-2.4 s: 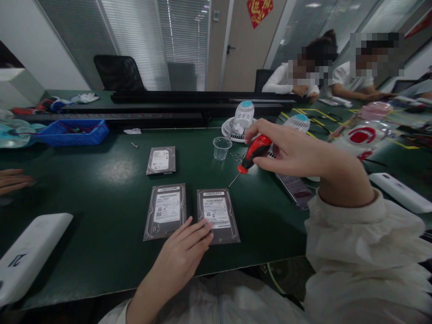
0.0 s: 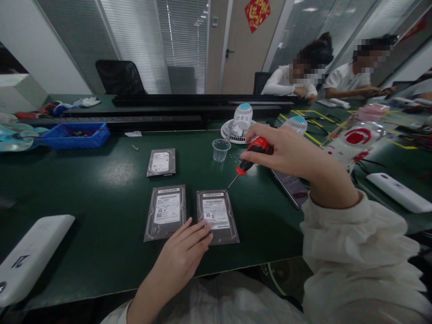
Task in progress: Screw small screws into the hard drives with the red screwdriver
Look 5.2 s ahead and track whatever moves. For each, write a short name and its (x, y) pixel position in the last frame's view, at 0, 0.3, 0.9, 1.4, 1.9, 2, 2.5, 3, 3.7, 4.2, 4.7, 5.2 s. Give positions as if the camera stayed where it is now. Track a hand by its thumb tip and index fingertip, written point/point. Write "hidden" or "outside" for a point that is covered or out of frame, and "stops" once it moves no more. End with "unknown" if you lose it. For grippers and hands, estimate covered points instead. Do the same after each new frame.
right hand: (241, 156)/(245, 146) (249, 161)/(240, 143) (242, 157)/(247, 151) (238, 151)/(239, 138) (243, 157)/(238, 142) (239, 156)/(240, 142) (237, 158)/(237, 144) (237, 158)/(240, 147) (241, 158)/(237, 144) (238, 157)/(240, 147) (241, 157)/(236, 146) (244, 159)/(239, 143)

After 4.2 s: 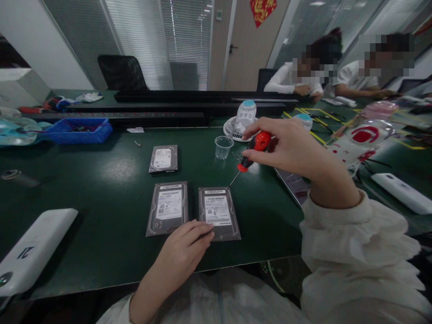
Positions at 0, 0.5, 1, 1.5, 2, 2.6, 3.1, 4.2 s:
red and black screwdriver: (248, 159) (248, 159) (249, 158) (248, 158) (259, 160) (258, 193) (249, 192) (249, 192)
right hand: (242, 153)/(244, 143) (245, 153)/(241, 142) (248, 155)/(243, 140) (248, 155)/(243, 139) (257, 149)/(266, 148) (261, 199)/(268, 202) (253, 196)/(261, 194) (233, 162)/(236, 158)

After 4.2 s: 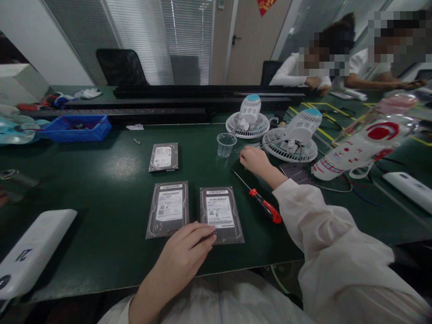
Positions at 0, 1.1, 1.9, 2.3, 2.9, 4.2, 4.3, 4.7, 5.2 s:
right hand: (236, 160)/(239, 156) (234, 214)/(235, 215) (236, 216)/(234, 216) (238, 212)/(234, 215) (238, 211)/(232, 216) (236, 212)/(236, 216) (236, 212)/(236, 216) (235, 212)/(235, 217) (256, 204)/(257, 196)

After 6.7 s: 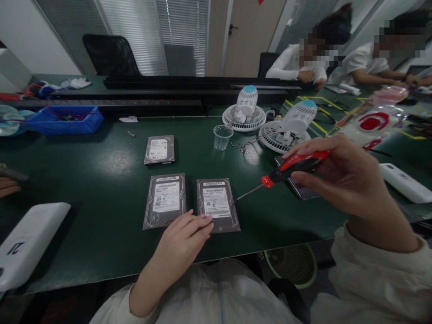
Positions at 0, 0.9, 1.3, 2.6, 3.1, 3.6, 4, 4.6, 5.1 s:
red and black screwdriver: (278, 176) (270, 177) (267, 177) (270, 175) (269, 175) (270, 179) (266, 178) (266, 176) (266, 175)
right hand: (288, 178)/(297, 158) (277, 178)/(270, 151) (277, 169)/(267, 156) (282, 168)/(280, 151) (277, 163)/(278, 145) (276, 167)/(296, 166) (273, 174)/(279, 163) (266, 168)/(268, 145) (268, 167)/(270, 150)

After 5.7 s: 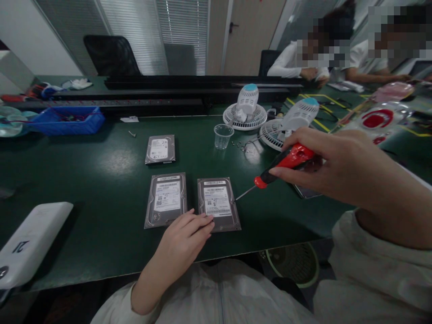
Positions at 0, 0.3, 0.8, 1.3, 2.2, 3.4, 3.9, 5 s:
right hand: (268, 168)/(282, 153) (281, 173)/(265, 145) (277, 172)/(268, 149) (279, 170)/(267, 150) (273, 171)/(280, 151) (283, 174)/(281, 155) (287, 166)/(278, 148) (270, 168)/(273, 149)

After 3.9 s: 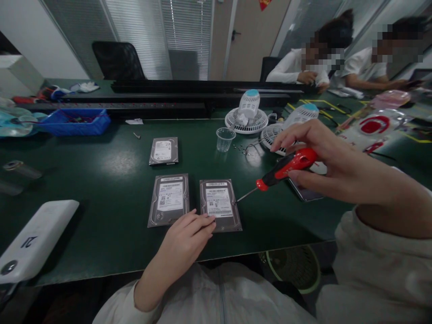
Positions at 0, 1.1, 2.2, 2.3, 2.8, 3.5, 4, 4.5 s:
right hand: (287, 168)/(279, 151) (271, 170)/(273, 152) (269, 171)/(277, 155) (276, 175)/(274, 153) (264, 169)/(278, 148) (282, 174)/(277, 155) (278, 176)/(271, 155) (273, 169)/(277, 153)

